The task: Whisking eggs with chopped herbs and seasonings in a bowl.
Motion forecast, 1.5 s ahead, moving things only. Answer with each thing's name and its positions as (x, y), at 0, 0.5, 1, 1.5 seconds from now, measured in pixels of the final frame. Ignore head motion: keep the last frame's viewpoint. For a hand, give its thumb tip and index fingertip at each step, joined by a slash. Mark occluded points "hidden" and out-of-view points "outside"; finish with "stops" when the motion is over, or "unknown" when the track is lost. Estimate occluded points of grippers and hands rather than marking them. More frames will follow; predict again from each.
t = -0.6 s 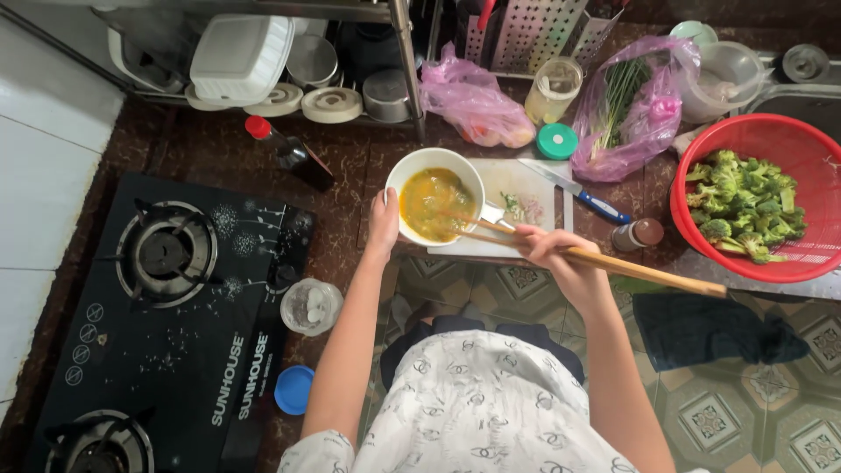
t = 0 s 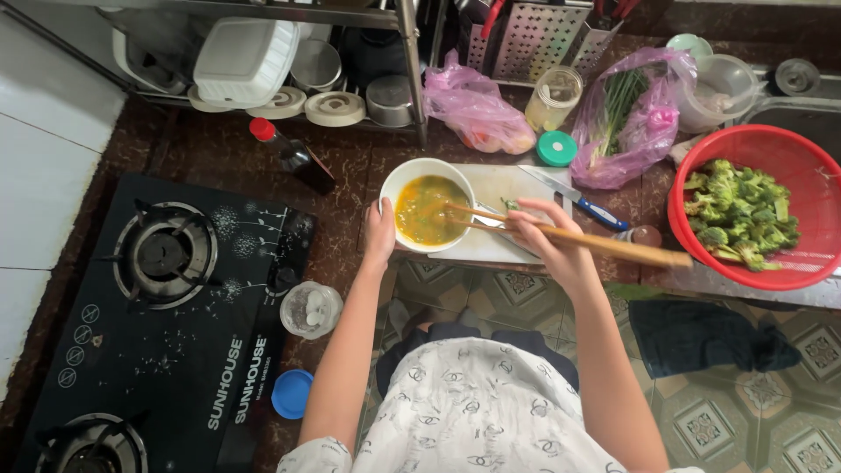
white bowl of egg mixture: (427, 205) (394, 218) (393, 215) (386, 212)
pair of long wooden chopsticks: (566, 235) (405, 129) (383, 127) (375, 128)
left hand: (386, 199)/(391, 199) (360, 225)/(365, 221) (359, 226)/(362, 222) (357, 220)/(355, 218)
right hand: (525, 221)/(519, 204) (389, 153)/(392, 141) (374, 146)/(371, 124) (365, 146)/(369, 120)

